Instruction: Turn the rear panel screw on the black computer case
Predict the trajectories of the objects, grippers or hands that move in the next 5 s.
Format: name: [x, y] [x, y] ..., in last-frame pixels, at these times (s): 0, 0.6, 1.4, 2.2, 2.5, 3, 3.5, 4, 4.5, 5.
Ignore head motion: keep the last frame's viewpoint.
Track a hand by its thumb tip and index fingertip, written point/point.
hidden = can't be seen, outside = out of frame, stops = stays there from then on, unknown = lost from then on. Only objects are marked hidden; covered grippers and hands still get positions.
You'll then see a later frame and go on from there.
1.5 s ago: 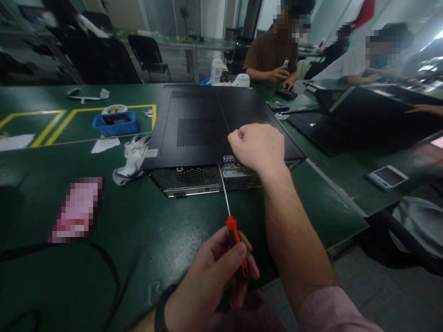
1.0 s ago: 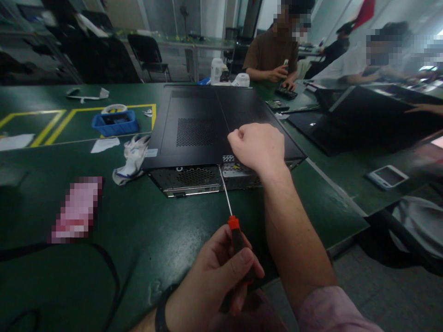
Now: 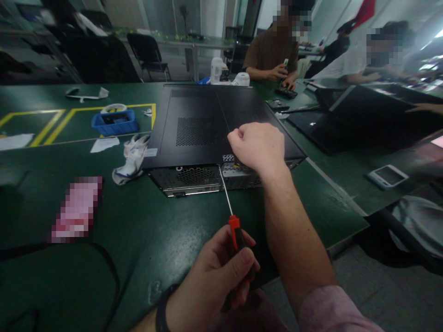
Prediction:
orange and black screwdriver: [235, 224] [233, 224] [232, 224] [233, 225] [231, 224] [230, 225] [231, 224] [224, 225] [225, 224] [230, 225]
left hand: [254, 248]/[251, 245] [251, 244]/[253, 250] [253, 245]/[250, 249] [254, 250]/[248, 253] [251, 243]/[246, 257] [240, 233]/[249, 248] [250, 239]/[243, 248] [243, 229]/[237, 257] [227, 226]/[239, 249] [237, 231]/[242, 246]

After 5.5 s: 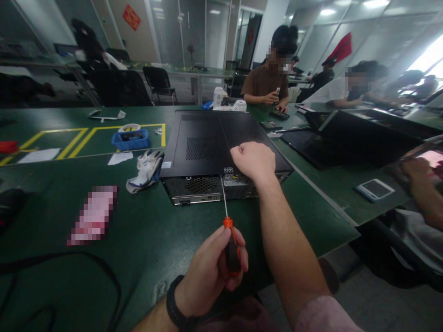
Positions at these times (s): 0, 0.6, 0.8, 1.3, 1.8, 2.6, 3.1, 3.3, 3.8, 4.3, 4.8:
left hand: [230, 225]/[242, 243] [236, 232]/[242, 244] [240, 233]/[242, 244] [240, 229]/[243, 247] [233, 227]/[244, 245] [244, 234]/[244, 245] [244, 241]/[248, 247] [247, 242]/[248, 247] [245, 237]/[245, 250] [243, 235]/[245, 247] [248, 243]/[248, 247]

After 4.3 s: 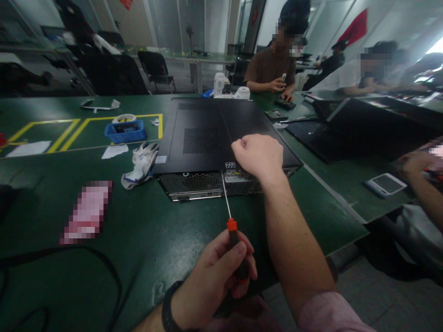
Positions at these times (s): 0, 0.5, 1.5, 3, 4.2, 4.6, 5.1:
left hand: [247, 240]/[249, 251] [252, 250]/[252, 251] [244, 246]/[251, 247] [254, 251]/[247, 255] [251, 250]/[248, 248] [245, 255]/[256, 247] [253, 256]/[249, 256]

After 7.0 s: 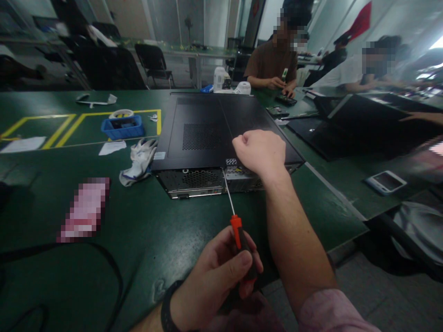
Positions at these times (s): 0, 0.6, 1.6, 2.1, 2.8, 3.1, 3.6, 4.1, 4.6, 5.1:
left hand: [252, 252]/[254, 248] [251, 244]/[249, 248] [258, 253]/[256, 249] [253, 245]/[250, 249] [248, 244]/[255, 245] [254, 248]/[252, 245] [256, 245]/[250, 250] [248, 237]/[248, 248] [255, 250]/[253, 250] [253, 248]/[255, 243]

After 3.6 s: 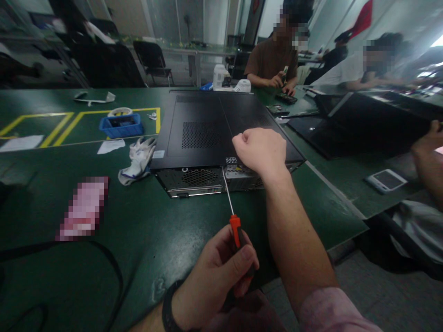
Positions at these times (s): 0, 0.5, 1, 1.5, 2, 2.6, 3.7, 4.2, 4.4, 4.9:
left hand: [256, 245]/[250, 250] [249, 237]/[248, 247] [256, 250]/[253, 249] [253, 247]/[255, 243] [255, 252]/[256, 244] [260, 252]/[252, 253] [247, 234]/[244, 244] [248, 236]/[244, 245] [241, 229]/[246, 244] [241, 236]/[251, 241]

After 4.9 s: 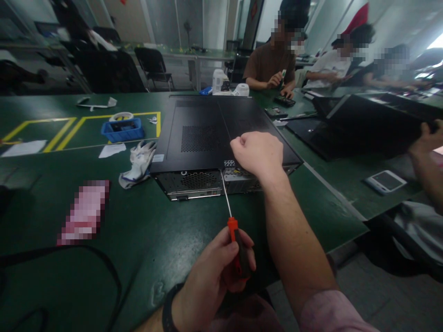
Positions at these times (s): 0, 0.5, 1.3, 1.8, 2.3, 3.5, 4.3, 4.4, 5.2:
orange and black screwdriver: [233, 225] [234, 225] [227, 226] [226, 226] [226, 227] [225, 226] [223, 231] [225, 228] [222, 226]
left hand: [239, 238]/[250, 244] [243, 235]/[249, 241] [243, 228]/[237, 247] [239, 227]/[235, 247] [240, 227]/[235, 249] [238, 226]/[234, 244] [238, 228]/[235, 242] [240, 226]/[236, 242] [228, 227]/[233, 236]

